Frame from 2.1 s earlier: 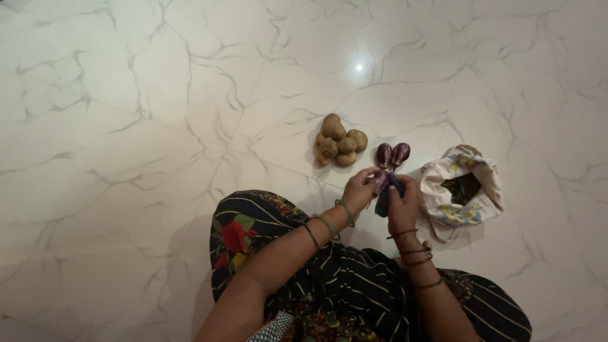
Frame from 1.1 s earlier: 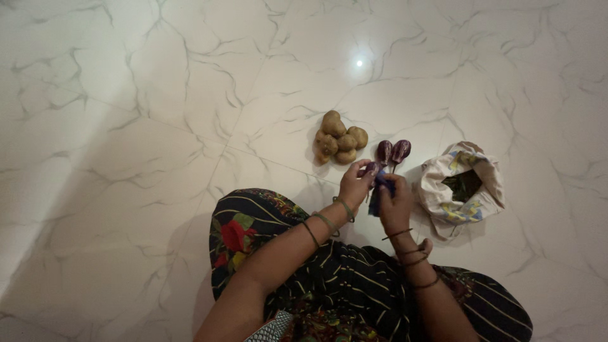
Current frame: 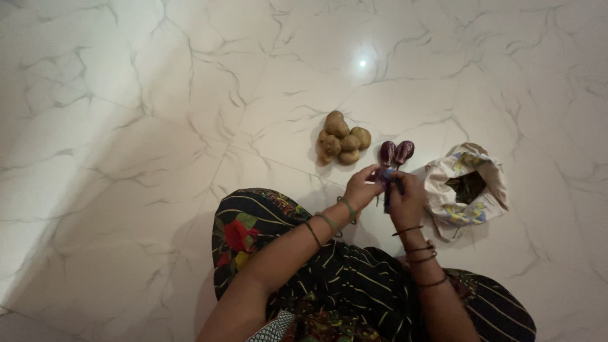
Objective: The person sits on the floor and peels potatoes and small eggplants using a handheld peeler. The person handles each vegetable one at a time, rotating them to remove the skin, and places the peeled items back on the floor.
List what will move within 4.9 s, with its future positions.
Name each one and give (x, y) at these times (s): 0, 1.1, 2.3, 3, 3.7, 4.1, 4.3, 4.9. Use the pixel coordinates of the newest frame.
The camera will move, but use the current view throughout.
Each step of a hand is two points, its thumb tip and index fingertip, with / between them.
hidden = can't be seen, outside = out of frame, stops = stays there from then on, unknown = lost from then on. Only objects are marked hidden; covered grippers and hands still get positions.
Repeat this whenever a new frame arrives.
dark blue cloth: (389, 186) (386, 182) (391, 175) (384, 176) (389, 175) (386, 177) (389, 177) (381, 175)
left hand: (383, 186)/(381, 168) (384, 187)/(379, 164) (388, 194)/(384, 167) (379, 188)/(374, 164) (383, 192)/(381, 167) (381, 191)/(380, 167) (382, 192)/(380, 168) (376, 184)/(370, 161)

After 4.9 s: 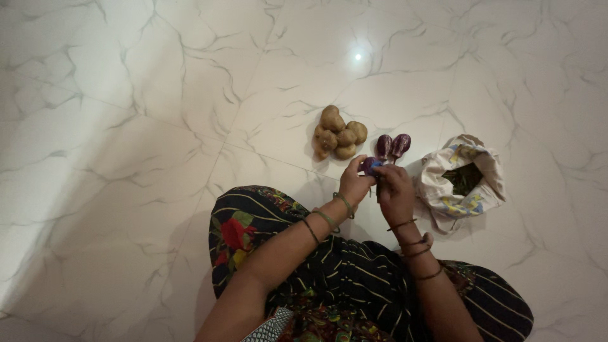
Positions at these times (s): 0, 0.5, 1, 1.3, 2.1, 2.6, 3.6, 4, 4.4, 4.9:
left hand: (373, 180)/(367, 157) (374, 178)/(367, 156) (373, 176)/(363, 153) (381, 184)/(376, 162) (375, 179)/(371, 155) (370, 175)/(375, 156) (369, 171)/(377, 160) (365, 168)/(375, 155) (363, 157)/(369, 154) (359, 155)/(368, 150)
right hand: (384, 179)/(379, 170) (385, 177)/(381, 166) (383, 179)/(379, 167) (393, 174)/(389, 161) (389, 175)/(384, 162) (386, 175)/(383, 161) (389, 171)/(387, 156) (383, 173)/(382, 158) (375, 178)/(373, 163) (374, 179)/(371, 164)

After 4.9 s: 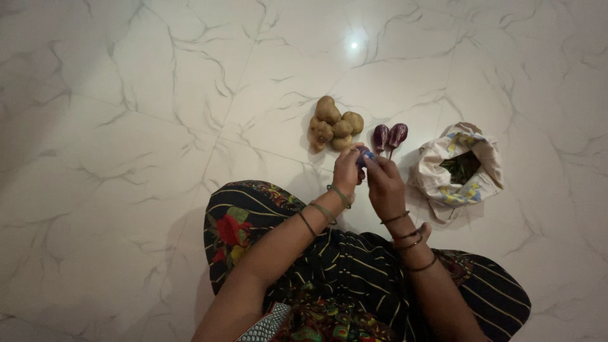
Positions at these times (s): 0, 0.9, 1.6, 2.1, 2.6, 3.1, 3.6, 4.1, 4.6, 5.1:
left hand: (356, 150)/(365, 145) (350, 142)/(362, 148) (358, 148)/(372, 158) (353, 149)/(368, 162) (350, 148)/(368, 159) (349, 148)/(366, 161) (350, 152)/(363, 164) (353, 149)/(368, 164) (357, 151)/(365, 162) (356, 159)/(361, 166)

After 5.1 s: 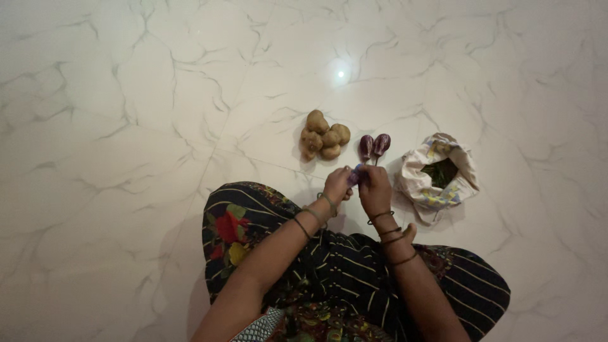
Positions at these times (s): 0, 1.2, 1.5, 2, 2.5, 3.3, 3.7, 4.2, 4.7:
dark blue cloth: (360, 172) (350, 190) (361, 193) (365, 189) (360, 182) (354, 186) (365, 185) (356, 181) (348, 178)
left hand: (347, 168)/(352, 175) (336, 172)/(340, 173) (353, 175)/(354, 177) (355, 178)/(361, 179) (350, 175)/(352, 171) (340, 170)/(346, 171) (348, 179)/(356, 178) (350, 175)/(354, 170) (341, 177)/(346, 168)
right hand: (362, 177)/(359, 170) (353, 190)/(353, 179) (364, 186)/(363, 177) (364, 183)/(363, 173) (362, 184)/(362, 173) (355, 186)/(353, 177) (367, 181)/(365, 171) (358, 183)/(358, 167) (354, 186)/(349, 172)

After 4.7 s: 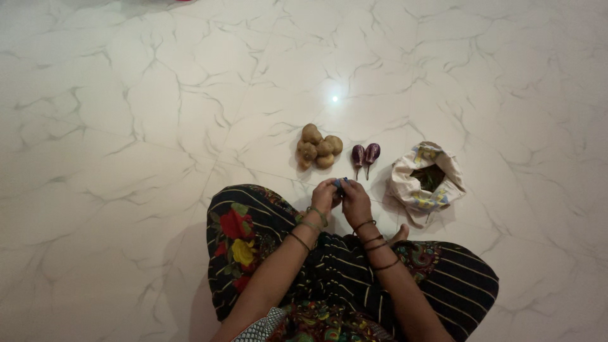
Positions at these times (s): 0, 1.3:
dark blue cloth: (341, 186) (358, 187)
right hand: (347, 193)/(342, 181) (357, 185)/(356, 173)

